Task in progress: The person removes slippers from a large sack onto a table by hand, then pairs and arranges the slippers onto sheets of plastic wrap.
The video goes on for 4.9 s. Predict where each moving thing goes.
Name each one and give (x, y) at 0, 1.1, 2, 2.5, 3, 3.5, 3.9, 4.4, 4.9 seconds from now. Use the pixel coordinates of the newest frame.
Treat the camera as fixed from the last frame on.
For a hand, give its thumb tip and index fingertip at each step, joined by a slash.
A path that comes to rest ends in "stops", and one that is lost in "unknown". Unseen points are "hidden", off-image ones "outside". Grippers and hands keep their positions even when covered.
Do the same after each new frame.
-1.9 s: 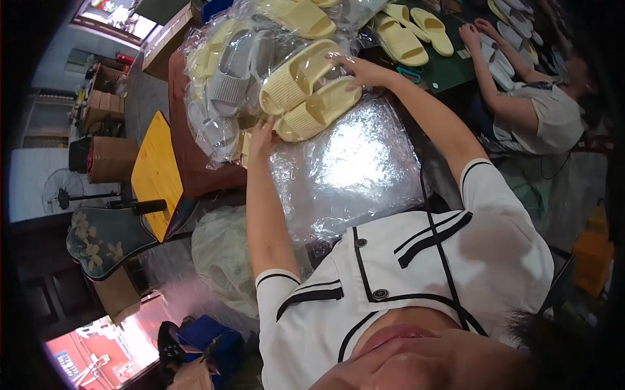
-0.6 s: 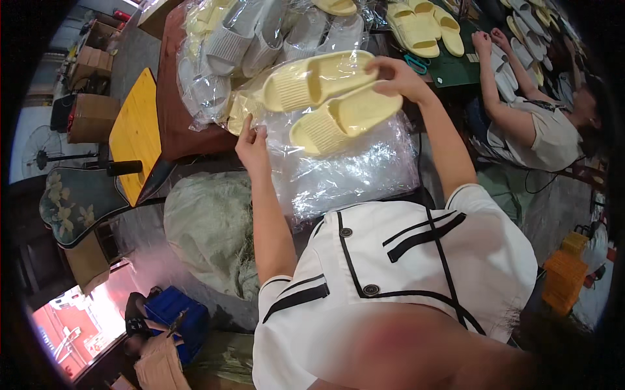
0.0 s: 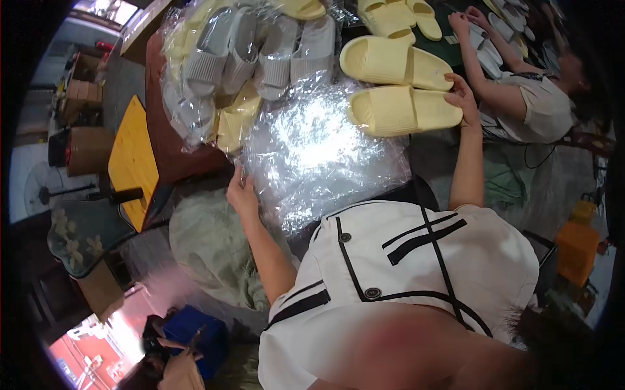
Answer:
pair of yellow slippers: (402, 86) (378, 1) (375, 7) stops
pair of yellow slippers: (301, 8) (301, 8) (301, 8) (301, 8) outside (341, 35) (311, 131) (303, 133) (319, 132)
clear plastic bag: (308, 146) (322, 142) (323, 145) (323, 145) (323, 145) (323, 145) hidden hidden hidden
clear plastic bag: (301, 8) (301, 8) (301, 8) (301, 8) outside (332, 39) (312, 131) (304, 134) (313, 131)
left hand: (251, 178)/(239, 165) (331, 190)/(320, 162) (322, 210)/(311, 182) (316, 210)/(309, 184) (300, 211)/(293, 188) (286, 153)/(253, 124) (257, 166)/(266, 159) (277, 175)/(258, 163) (281, 174)/(258, 159)
right hand: (446, 97)/(445, 76) (380, 8)/(389, 1) (380, 176)/(353, 158) (321, 67)/(303, 41) (292, 9)/outside (292, 17)/(320, 14) (368, 80)/(366, 71) (353, 90)/(346, 87) (338, 113)/(324, 94)

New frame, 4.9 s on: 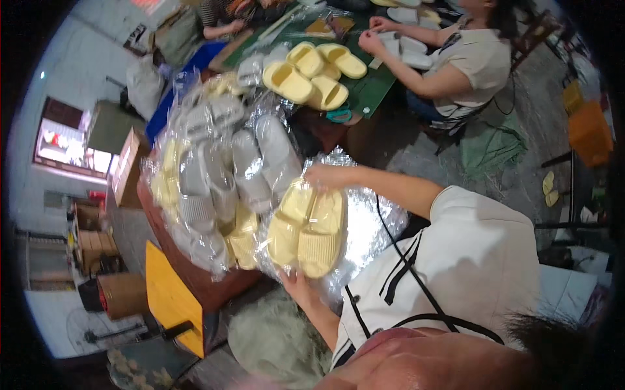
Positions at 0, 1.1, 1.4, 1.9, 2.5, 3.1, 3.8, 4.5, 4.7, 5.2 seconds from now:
pair of yellow slippers: (308, 226) (327, 209) (339, 210) (337, 219) (345, 156) (365, 124) (264, 57) (270, 60) stops
pair of gray slippers: (266, 161) (266, 161) (266, 161) (266, 161) (266, 161) (266, 161) (266, 161) (266, 161) (262, 167) (254, 153)
clear plastic bag: (306, 224) (318, 228) (322, 234) (325, 233) (317, 236) (326, 223) (320, 226) stops
clear plastic bag: (266, 161) (266, 161) (266, 161) (266, 161) (266, 161) (266, 161) (266, 161) (266, 161) (261, 166) (254, 151)
left hand: (302, 267)/(278, 263) (291, 289)/(268, 276) (294, 291)/(277, 279) (267, 251)/(244, 245) (265, 264)/(245, 253) (342, 252)/(317, 235) (340, 251)/(316, 237) (328, 251)/(315, 235) (320, 254)/(307, 240) (321, 257)/(308, 242)
right hand: (321, 194)/(301, 185) (357, 181)/(348, 175) (369, 178)/(360, 171) (366, 186)/(353, 178) (383, 139)/(376, 127) (404, 115)/(400, 105) (285, 52)/(287, 52) (258, 117)/(259, 114) (247, 137)/(256, 124) (232, 114)/(220, 100)

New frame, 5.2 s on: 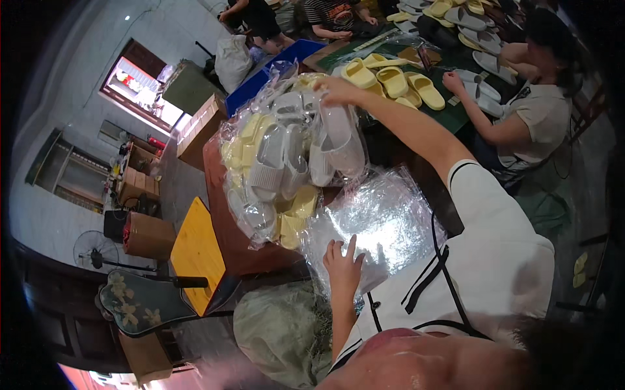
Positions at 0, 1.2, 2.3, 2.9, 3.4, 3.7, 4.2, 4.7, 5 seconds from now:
pair of gray slippers: (335, 143) (374, 243) (387, 209) (412, 127) (381, 67) (367, 87) stops
clear plastic bag: (335, 141) (372, 244) (371, 229) (368, 239) (365, 237) (367, 234) (373, 236) (369, 233) (369, 233)
left hand: (361, 256)/(355, 238) (330, 264)/(332, 260) (311, 270)/(301, 259) (302, 271)/(294, 260) (303, 264)/(288, 254) (302, 264)/(280, 251) (345, 252)/(327, 241) (345, 255)/(326, 240) (377, 270)/(361, 251)
right hand: (324, 105)/(315, 90) (416, 212)/(407, 210) (420, 202)/(415, 187) (454, 144)/(459, 132) (401, 69)/(407, 64) (387, 127)/(380, 108) (418, 233)/(386, 217) (327, 144)/(316, 121) (314, 135)/(319, 128)

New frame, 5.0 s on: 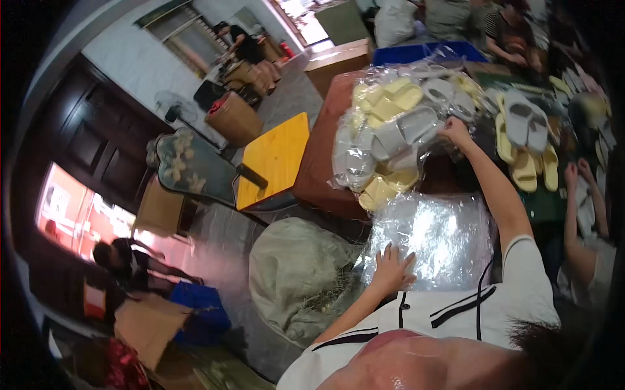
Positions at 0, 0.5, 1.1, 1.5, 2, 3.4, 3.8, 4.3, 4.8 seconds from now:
pair of gray slippers: (406, 136) (423, 158) (427, 248) (433, 247) (432, 245) (465, 232) (516, 216) (533, 129) (509, 101)
clear plastic bag: (408, 136) (423, 156) (428, 246) (432, 245) (431, 245) (417, 242) (424, 244) (433, 239) (430, 247)
left hand: (412, 279)/(412, 253) (410, 278)/(409, 253) (390, 249)/(383, 236) (398, 254)/(391, 241) (396, 257)/(392, 243) (363, 245)/(361, 227) (366, 244)/(367, 226) (371, 242)/(368, 224) (383, 226)/(382, 208)
right hand: (438, 130)/(445, 127) (435, 109)/(433, 107) (471, 240)/(463, 232) (472, 249)/(464, 231) (463, 259)/(461, 232) (507, 241)/(506, 222) (550, 241)/(553, 221) (541, 124)/(543, 119) (458, 234)/(447, 197)

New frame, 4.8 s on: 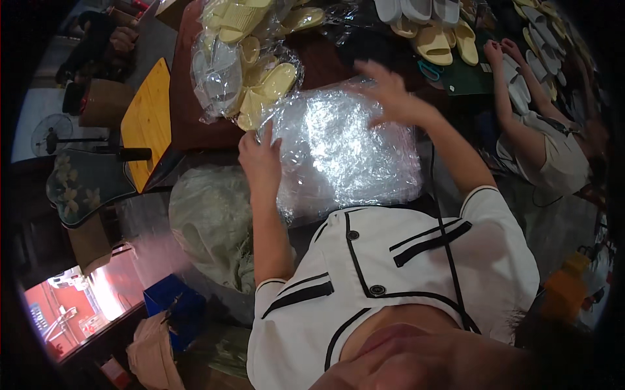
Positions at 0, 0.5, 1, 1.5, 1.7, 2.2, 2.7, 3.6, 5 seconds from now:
pair of yellow slippers: (239, 15) (239, 15) (237, 12) (262, 18) (241, 24) (314, 93) (352, 145) stops
clear plastic bag: (239, 15) (239, 15) (237, 12) (262, 18) (241, 24) (312, 94) (352, 143) (348, 145) (346, 145)
left hand: (277, 142)/(270, 122) (304, 136)/(289, 121) (302, 143)/(286, 129) (306, 137)/(290, 122) (302, 139)/(285, 126) (303, 141)/(288, 127) (300, 142)/(286, 126) (302, 134)/(292, 130) (302, 137)/(305, 135)
right hand: (373, 126)/(346, 87) (388, 157)/(360, 126) (262, 41)/(243, 14) (271, 38)/(267, 27) (256, 37)/(257, 24) (324, 141)/(331, 126) (393, 118)/(392, 110) (404, 145)/(385, 115) (398, 149)/(385, 124)

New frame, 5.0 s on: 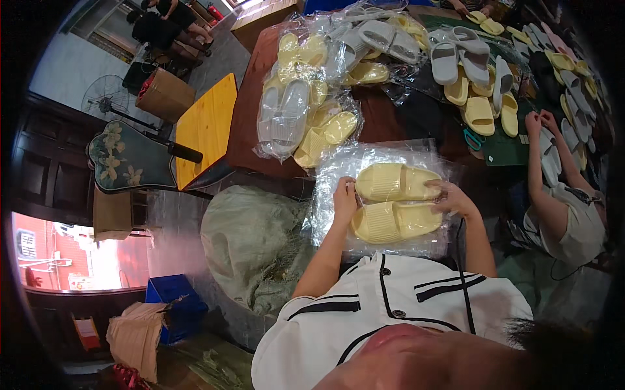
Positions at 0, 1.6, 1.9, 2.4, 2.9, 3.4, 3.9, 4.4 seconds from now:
pair of yellow slippers: (397, 202) (503, 94) (497, 84) (483, 62) (466, 42) stops
pair of gray slippers: (390, 41) (390, 41) (390, 41) (390, 41) (390, 41) (386, 40) (369, 45) (358, 123)
clear plastic bag: (390, 41) (390, 41) (390, 41) (390, 41) (390, 41) (386, 40) (367, 47) (356, 125)
left hand: (351, 184)/(354, 182) (319, 178)/(316, 161) (316, 182)/(311, 161) (321, 187)/(316, 166) (371, 203)/(366, 183) (372, 202)/(366, 182) (374, 199)/(368, 178) (331, 147)/(350, 147)
right hand: (434, 212)/(427, 186) (493, 57)/(500, 55) (428, 167)/(415, 132) (423, 221)/(398, 186) (420, 217)/(399, 190) (405, 81)/(401, 64) (377, 68)/(373, 63) (355, 163)/(345, 159)

